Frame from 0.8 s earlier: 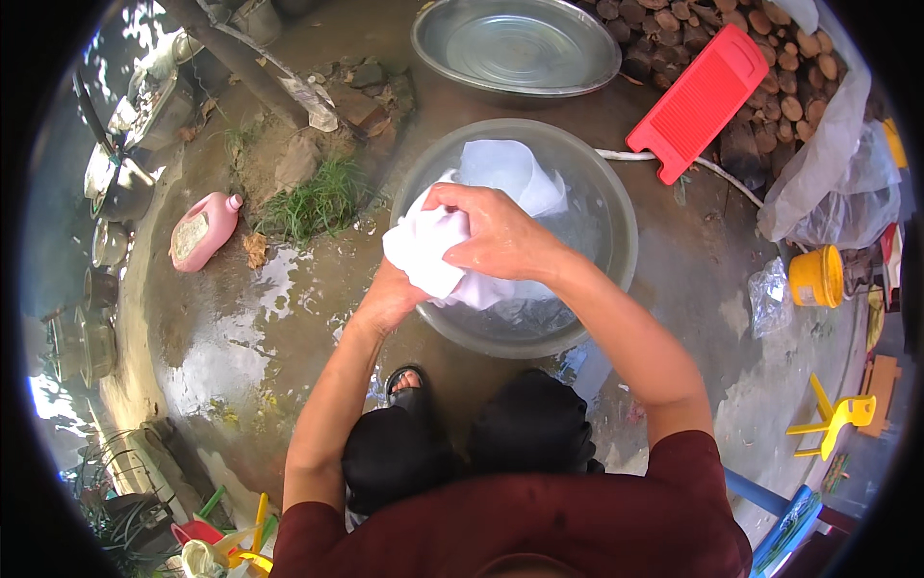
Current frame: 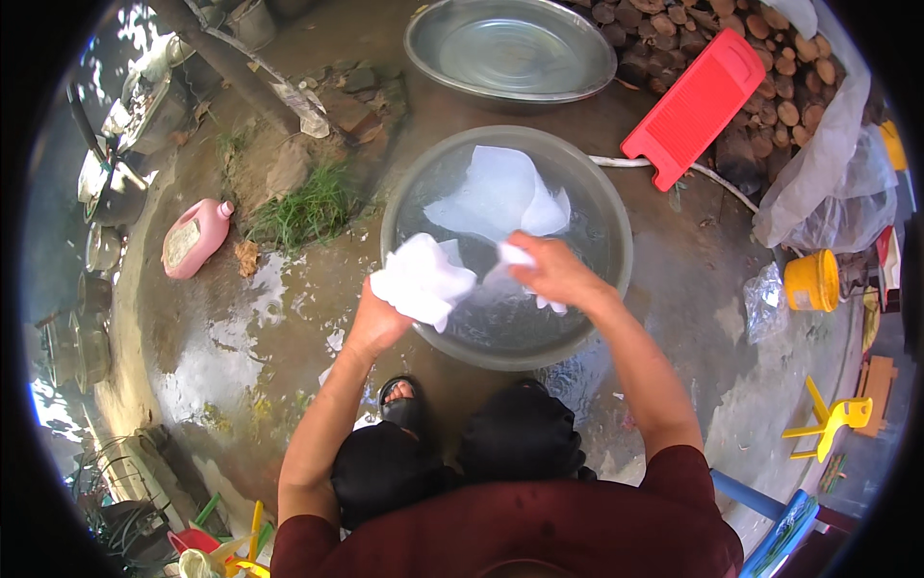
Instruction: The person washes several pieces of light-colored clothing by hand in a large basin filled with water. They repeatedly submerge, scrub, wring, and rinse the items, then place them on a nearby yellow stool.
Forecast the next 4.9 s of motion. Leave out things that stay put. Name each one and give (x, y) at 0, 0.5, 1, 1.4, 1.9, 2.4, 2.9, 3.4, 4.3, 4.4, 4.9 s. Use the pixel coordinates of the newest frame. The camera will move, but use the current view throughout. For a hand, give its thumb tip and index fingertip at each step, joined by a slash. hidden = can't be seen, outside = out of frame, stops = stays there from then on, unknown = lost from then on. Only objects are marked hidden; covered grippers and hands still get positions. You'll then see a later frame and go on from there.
bundle of white cloths: (429, 279) (450, 278) (416, 263) (429, 280) (428, 271) (414, 257) (461, 286) (431, 262) (454, 255) (448, 256) (469, 260)
white cloth piece: (501, 195) (512, 194) (511, 271) hidden hidden hidden hidden hidden hidden hidden hidden
white cloth piece: hidden hidden (520, 206) (520, 206) (538, 238) hidden hidden hidden hidden hidden hidden
left hand: (435, 304)/(424, 266) (445, 301)/(439, 279) (417, 262)/(404, 237) (419, 279)/(401, 263) (410, 278)/(387, 251) (422, 221)/(402, 153) (476, 245)/(451, 189) (413, 141)/(384, 146) (394, 108)/(467, 125) (450, 121)/(458, 141) (479, 150)/(466, 127)
right hand: (514, 273)/(509, 251) (545, 250)/(549, 229) (434, 257)/(425, 250) (437, 222)/(428, 222) (516, 286)/(510, 278) (407, 197)/(396, 156) (491, 223)/(478, 184) (418, 247)/(392, 234) (474, 217)/(420, 207) (457, 229)/(411, 220) (410, 228)/(433, 206)

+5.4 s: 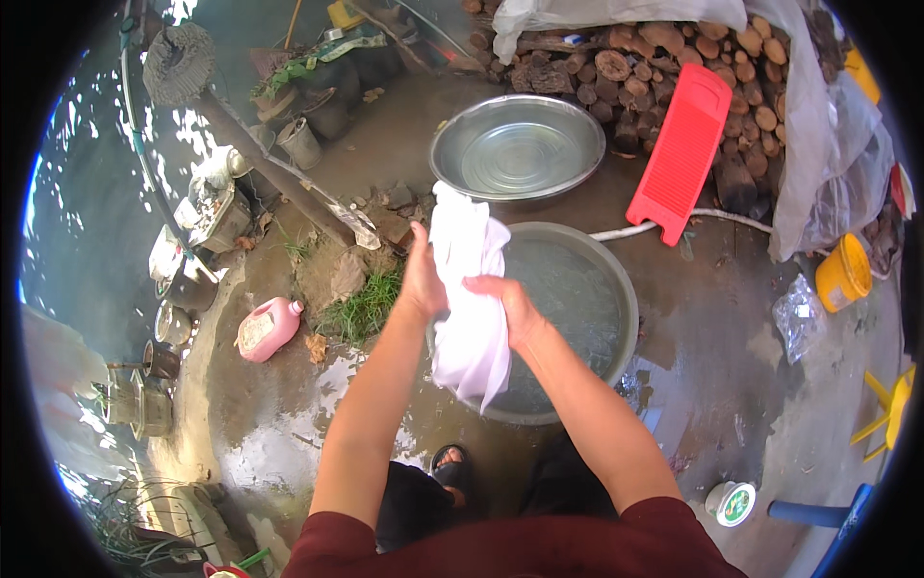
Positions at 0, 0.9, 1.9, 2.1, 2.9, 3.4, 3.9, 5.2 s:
bundle of white cloths: (469, 293) (486, 341) (497, 292) (471, 272) (500, 278) (462, 301) (429, 305) (474, 314)
left hand: (410, 223)/(466, 224) (476, 257)/(474, 246) (442, 261)/(462, 256) (473, 259)/(457, 248) (418, 240)/(439, 268) (379, 249)/(419, 243) (476, 294)/(474, 287) (381, 308)/(377, 301)
right hand: (469, 279)/(450, 278) (436, 316)/(457, 301) (506, 290)/(504, 257) (458, 318)/(456, 286) (528, 248)/(509, 242) (530, 265)/(503, 254) (441, 339)/(443, 306) (521, 266)/(489, 251)

